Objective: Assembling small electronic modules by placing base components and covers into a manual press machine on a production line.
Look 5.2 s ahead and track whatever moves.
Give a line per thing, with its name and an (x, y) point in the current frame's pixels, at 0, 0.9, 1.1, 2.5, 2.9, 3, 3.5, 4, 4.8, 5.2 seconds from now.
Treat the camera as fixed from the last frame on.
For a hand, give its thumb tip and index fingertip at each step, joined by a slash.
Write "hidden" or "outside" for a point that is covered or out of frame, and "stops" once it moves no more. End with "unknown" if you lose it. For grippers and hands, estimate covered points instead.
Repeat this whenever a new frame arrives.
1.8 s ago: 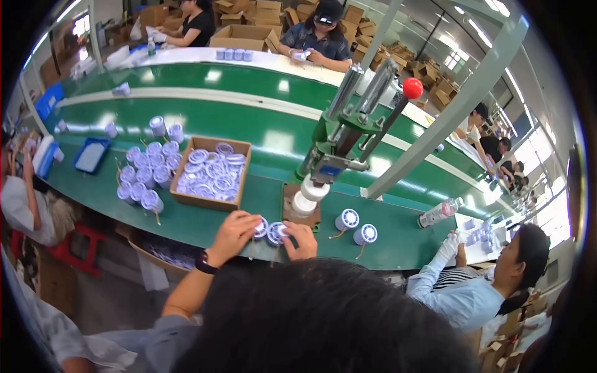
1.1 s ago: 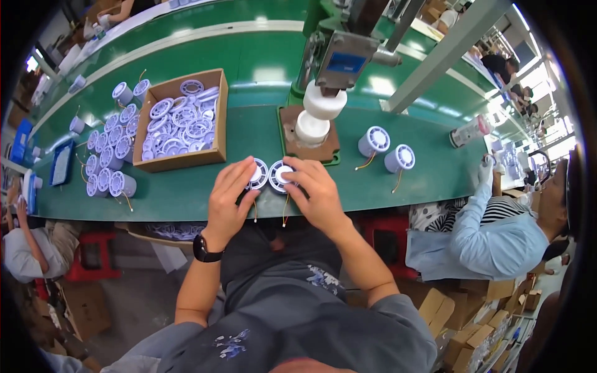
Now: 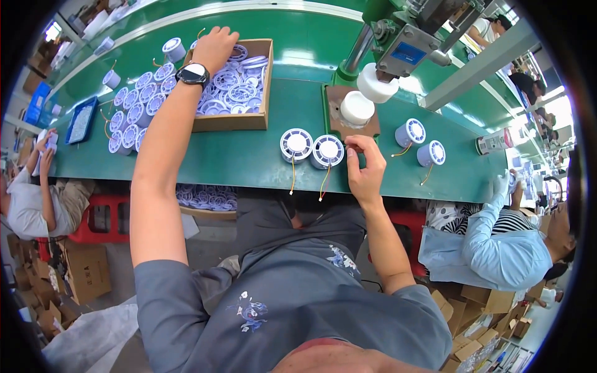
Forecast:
lavender spoked ring cover: hidden (261, 150) (262, 159) (359, 161) stops
lavender cylindrical module with wire: (271, 36) (271, 36) (271, 36) (271, 36) (271, 36) (271, 36) (271, 36) (289, 45) (206, 140) (204, 145)
lavender cylindrical module with wire: (173, 49) (173, 49) (173, 49) (173, 49) (198, 42) (207, 40) (238, 35) (250, 25) (276, 25) (276, 25)
lavender cylindrical module with wire: (111, 79) (111, 79) (111, 79) (111, 79) (111, 79) (111, 79) (111, 79) (111, 79) (111, 79) (172, 63)
left hand: (233, 48)/(228, 43) (250, 159)/(254, 147) (250, 172)/(259, 156) (222, 42)/(224, 40) (259, 30)/(249, 24) (248, 46)/(239, 41) (237, 49)/(244, 32) (248, 48)/(254, 22) (182, 31)/(179, 20) (179, 57)/(176, 45)
right hand: (350, 150)/(348, 142) (351, 149)/(348, 144) (355, 155)/(352, 150) (366, 170)/(371, 151) (364, 168)/(369, 154) (364, 168)/(368, 155) (326, 108)/(322, 87) (284, 58)/(280, 41) (208, 160)/(196, 141) (207, 163)/(195, 146)

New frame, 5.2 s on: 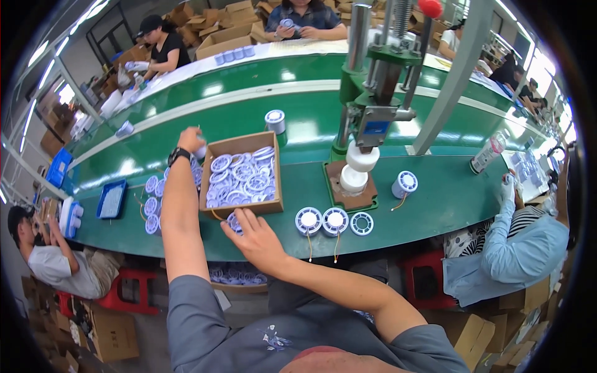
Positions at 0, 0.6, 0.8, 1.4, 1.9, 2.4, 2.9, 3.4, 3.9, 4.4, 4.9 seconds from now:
lavender spoked ring cover: hidden hidden hidden hidden hidden hidden (277, 235) (273, 233) (282, 233) (289, 228) (312, 216)
lavender spoked ring cover: hidden hidden hidden hidden hidden hidden (263, 150) (397, 222) (404, 222) (395, 219) (392, 218)
lavender cylindrical module with wire: (237, 223) (234, 220) (231, 219) (224, 220) stops
lavender cylindrical module with wire: (199, 149) (206, 231) (205, 226) stops
left hand: (203, 143)/(199, 131) (218, 235)/(208, 213) (217, 228)/(205, 208) (237, 245)/(232, 220) (306, 224)/(294, 195) (219, 183)/(218, 179) (267, 245)/(269, 237) (278, 242)/(269, 220) (278, 245)/(269, 220) (288, 239)/(278, 204) (307, 232)/(318, 195)
right hand: (241, 238)/(229, 224) (261, 249)/(247, 229) (250, 245)/(239, 224) (337, 255)/(332, 242) (335, 230)/(332, 207) (252, 181)/(251, 179) (272, 143)/(263, 132) (405, 218)/(404, 211) (396, 230)/(406, 214) (388, 228)/(398, 209) (386, 227)/(398, 207)

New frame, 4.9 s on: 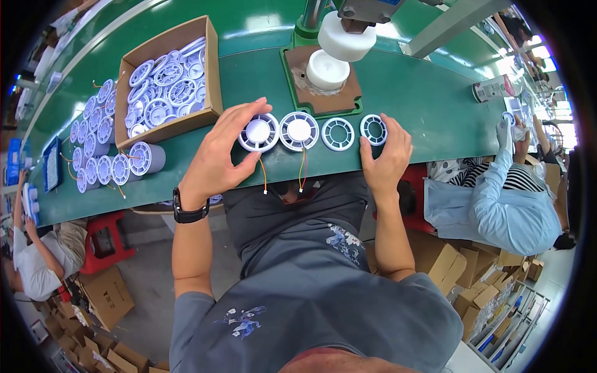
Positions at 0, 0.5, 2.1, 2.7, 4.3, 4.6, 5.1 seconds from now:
lavender cylindrical module with wire: (258, 132) (252, 135) (233, 139) stops
lavender cylindrical module with wire: (298, 131) (298, 131) (304, 143) (299, 141) (322, 64) stops
lavender spoked ring cover: (258, 131) (252, 134) (231, 138) stops
lavender spoked ring cover: (374, 130) (322, 127) (305, 142) (300, 140) hidden hidden (323, 55)
press lever with red ball knob: hidden hidden hidden hidden (532, 180) (438, 178) (513, 54)
left hand: (254, 153)/(265, 99) (251, 155)/(254, 107) (318, 164)/(292, 121) (311, 155)/(292, 117) (335, 76)/(322, 49) (335, 78)/(322, 51) (337, 74)/(314, 37)
right hand: (365, 139)/(383, 116) (316, 149)/(332, 102) (302, 162)/(317, 110) (349, 148)/(373, 112) (545, 165)/(532, 134) (455, 178)/(436, 159) (488, 41)/(501, 22)

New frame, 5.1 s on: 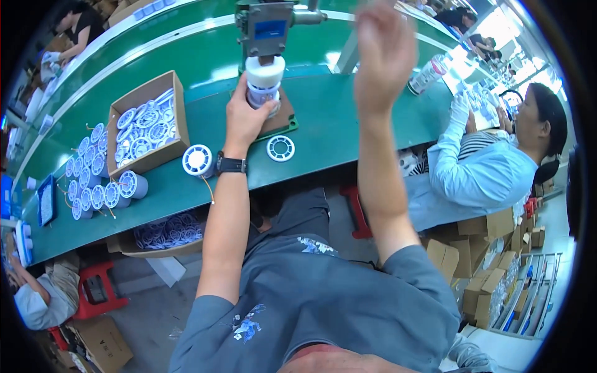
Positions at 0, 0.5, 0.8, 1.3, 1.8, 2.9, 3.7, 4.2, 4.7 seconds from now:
lavender cylindrical module with wire: (198, 160) (200, 161) (227, 159) (345, 112) (319, 124) (317, 125) (257, 90) (265, 94) (263, 98)
lavender cylindrical module with wire: (263, 95) (262, 95) (262, 95) (262, 95) (261, 93) (362, 100) stops
lavender spoked ring cover: (197, 159) (200, 159) (226, 158) (347, 109) (320, 122) (317, 123) (258, 84) (266, 87) (266, 87)
lavender spoked ring cover: (263, 89) (262, 89) (262, 89) (262, 89) (261, 88) (364, 97) stops
press lever with red ball knob: (382, 23) hidden hidden hidden hidden hidden hidden hidden (379, 127)
left hand: (275, 101)/(255, 76) (214, 182)/(186, 153) (154, 199)/(140, 184) (257, 113)/(236, 81) (269, 99)/(239, 63) (322, 141)/(303, 96) (270, 90)/(253, 72) (278, 98)/(262, 78) (278, 102)/(250, 70)
right hand: (356, 26)/(366, 6) (210, 176)/(204, 144) (229, 174)/(226, 138) (339, 118)/(356, 92) (310, 138)/(326, 104) (363, 109)/(378, 90) (316, 127)/(319, 108) unknown

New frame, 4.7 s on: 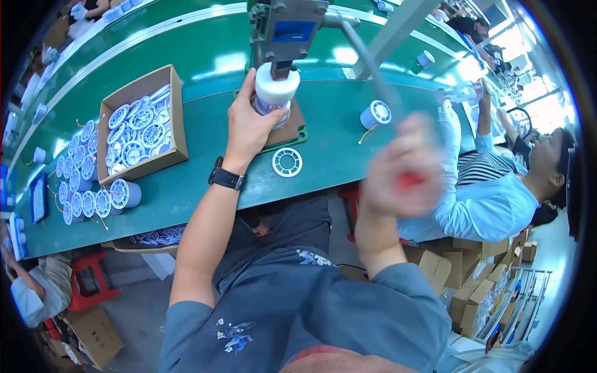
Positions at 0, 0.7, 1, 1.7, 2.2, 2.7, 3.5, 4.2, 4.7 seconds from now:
lavender cylindrical module with wire: (273, 103) (277, 99) (279, 98) (340, 110) (345, 113) stops
lavender spoked ring cover: (278, 92) (278, 91) (280, 93) (343, 106) (348, 109) stops
lavender cylindrical module with wire: (124, 194) (124, 194) (124, 194) (124, 194) (127, 192) (212, 169) (226, 166) stops
lavender cylindrical module with wire: (104, 203) (104, 203) (104, 203) (108, 198) (110, 195) (151, 200) (180, 187) (190, 176) (190, 176)
left hand: (290, 109)/(262, 69) (292, 109)/(266, 67) (277, 114)/(256, 79) (138, 193)/(125, 184) (135, 199)/(124, 185) (170, 205)/(153, 185) (192, 198)/(176, 161) (138, 136)/(140, 125) (124, 140)/(126, 133)

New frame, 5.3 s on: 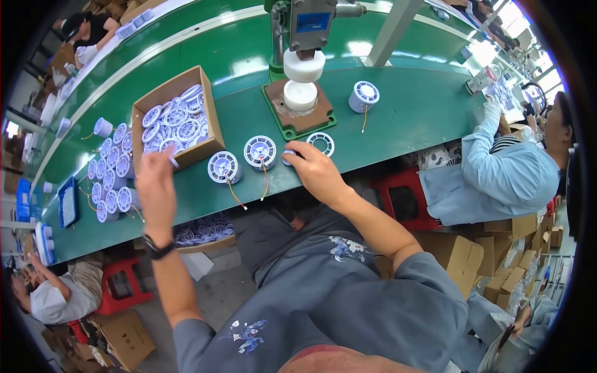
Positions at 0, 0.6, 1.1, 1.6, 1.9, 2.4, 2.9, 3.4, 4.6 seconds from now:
lavender cylindrical module with wire: (103, 128) (103, 128) (103, 128) (103, 128) (103, 128) (103, 128) (103, 128) (100, 83) hidden
small white round cap: (289, 157) (260, 145) (259, 150) (258, 149) (258, 149) (258, 151) (260, 151) (261, 153) hidden
small white round cap: (172, 157) (208, 184) (212, 181) (212, 184) (216, 166) (221, 166) stops
left hand: (167, 164)/(170, 149) (204, 193)/(203, 182) (212, 190)/(208, 180) (215, 192)/(212, 183) (217, 177)/(210, 165) (222, 177)/(221, 166) (125, 102)/(129, 86) (123, 94)/(115, 76) (172, 121)/(172, 111)
right hand: (294, 167)/(287, 157) (265, 156)/(264, 145) (262, 160)/(262, 150) (263, 161)/(261, 151) unknown

